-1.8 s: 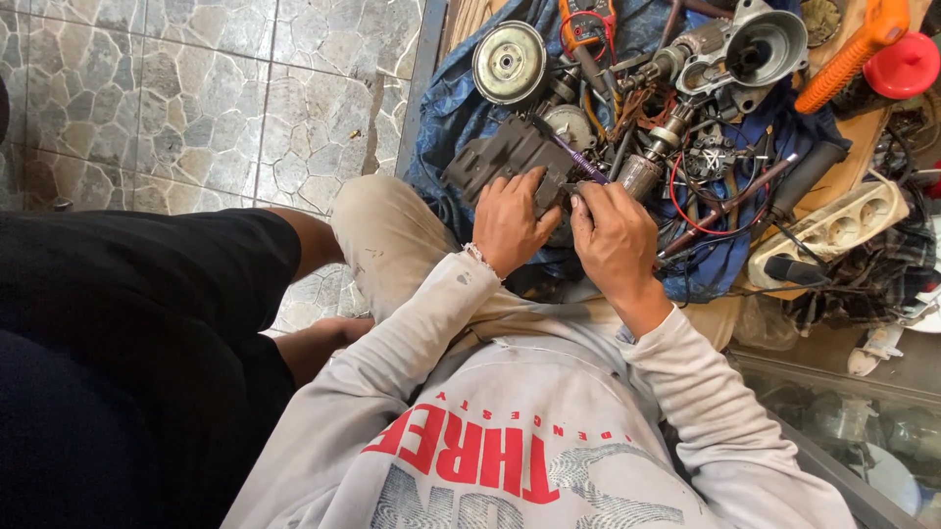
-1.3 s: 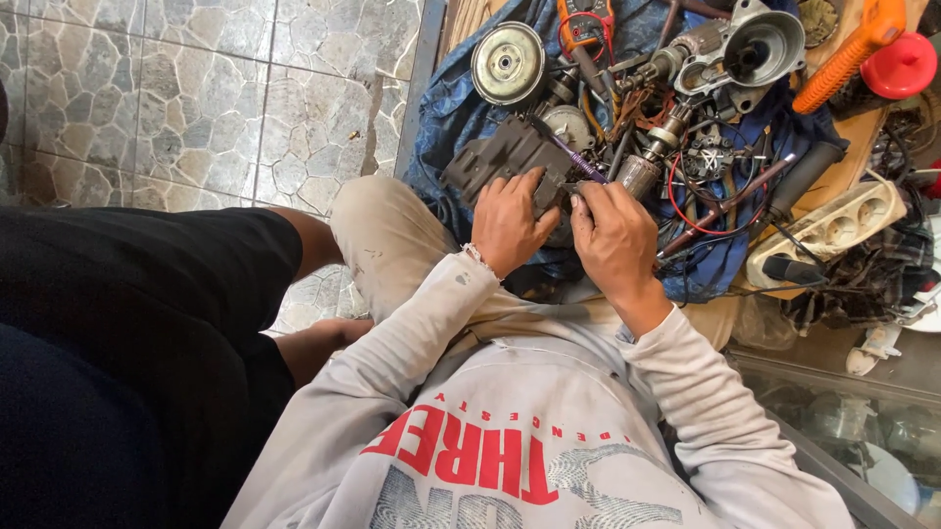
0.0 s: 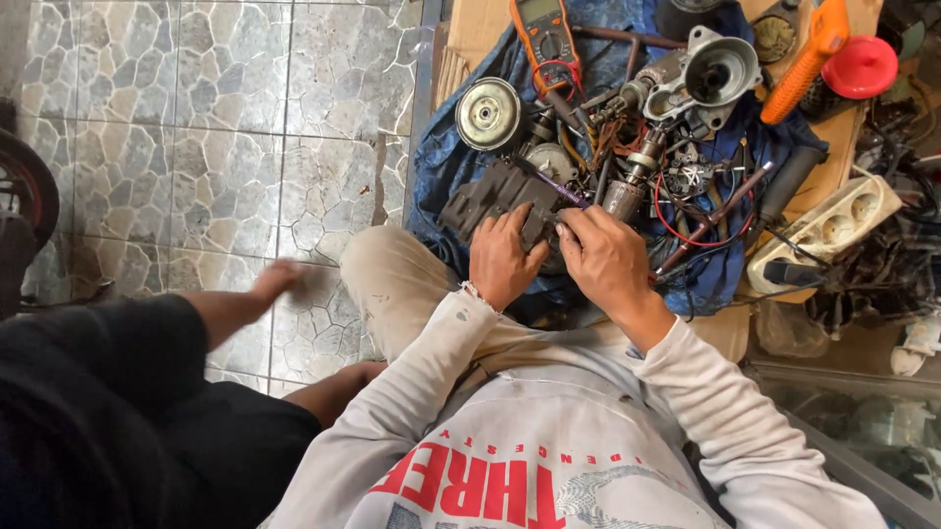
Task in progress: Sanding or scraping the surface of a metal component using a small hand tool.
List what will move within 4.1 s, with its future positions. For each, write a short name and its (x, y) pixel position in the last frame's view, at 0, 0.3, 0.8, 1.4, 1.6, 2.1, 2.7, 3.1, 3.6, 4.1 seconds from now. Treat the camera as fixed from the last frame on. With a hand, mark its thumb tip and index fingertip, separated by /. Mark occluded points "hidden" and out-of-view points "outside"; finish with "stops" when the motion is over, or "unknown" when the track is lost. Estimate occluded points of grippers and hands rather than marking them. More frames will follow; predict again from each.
small dark sanding tool: (557, 219) (558, 220) (560, 216) (568, 228) (565, 236) (563, 239) (565, 230) stops
left hand: (545, 242)/(529, 203) (545, 236)/(529, 202) (545, 233)/(530, 199) (546, 236)/(535, 196) stops
right hand: (560, 227)/(561, 219) (560, 227)/(561, 220) (565, 224)/(565, 219) (558, 237)/(566, 226) (551, 242)/(559, 228) (551, 247)/(555, 231) (556, 235)/(557, 226) stops

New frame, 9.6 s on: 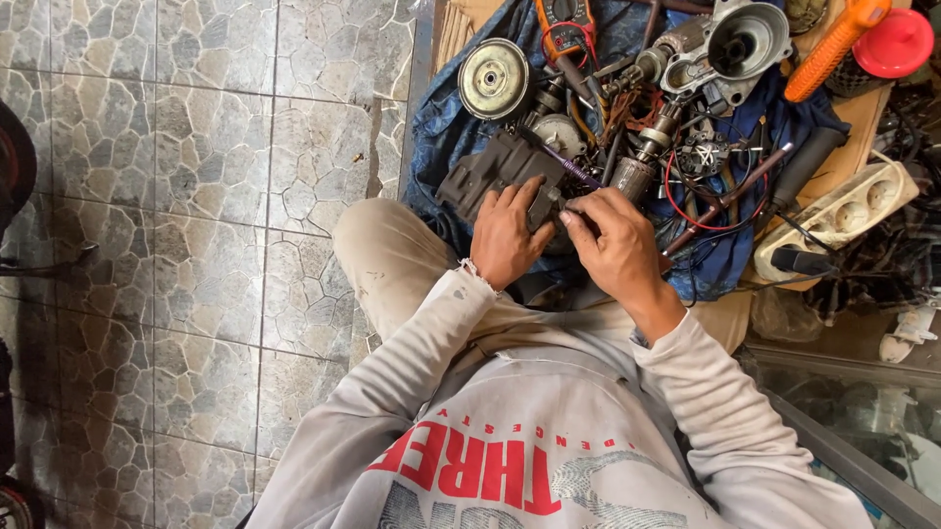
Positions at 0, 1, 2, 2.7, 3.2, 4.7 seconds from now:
right hand: (564, 215)/(567, 208) (561, 218)/(564, 211) (557, 217)/(558, 212) (554, 228)/(555, 220) stops

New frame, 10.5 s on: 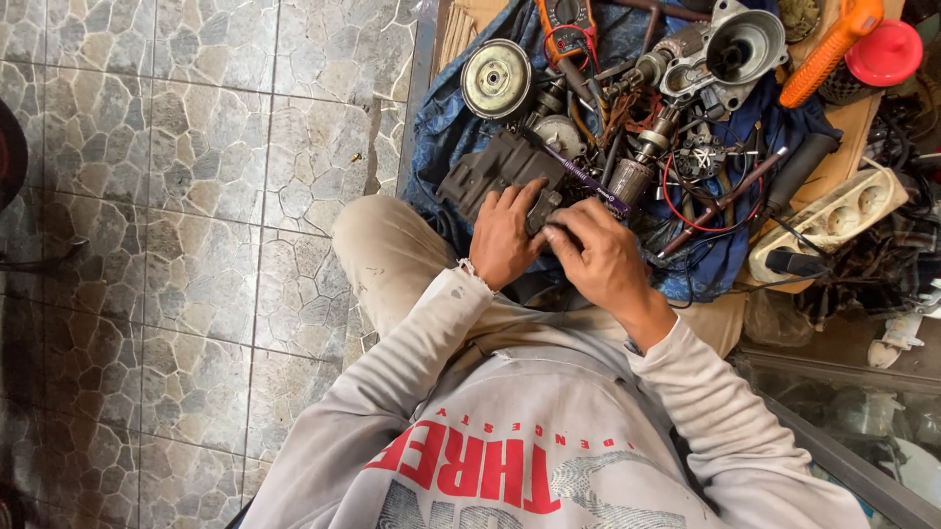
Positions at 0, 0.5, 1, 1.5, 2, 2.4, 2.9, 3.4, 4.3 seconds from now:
small flat grey metal component: (543, 209) (542, 208) (542, 208) (542, 208) (541, 209) (540, 209) (540, 206) (534, 217) (530, 194)
small dark sanding tool: (556, 225) (560, 218) (563, 220) (560, 221) (563, 218) (566, 219) (559, 227) (574, 209) (563, 211)
left hand: (550, 233)/(544, 175) (549, 229)/(545, 176) (549, 228)/(544, 178) (551, 227)/(545, 176) (549, 229)/(544, 177) (547, 231)/(544, 177) (542, 229)/(542, 176) (536, 235)/(526, 186) (536, 231)/(514, 157)
right hand: (548, 231)/(549, 222) (552, 224)/(552, 215) (554, 224)/(555, 215) (552, 225)/(552, 215) (555, 223)/(556, 212) (557, 223)/(558, 215) (551, 230)/(551, 220) (568, 211)/(564, 204) (560, 212)/(553, 205)

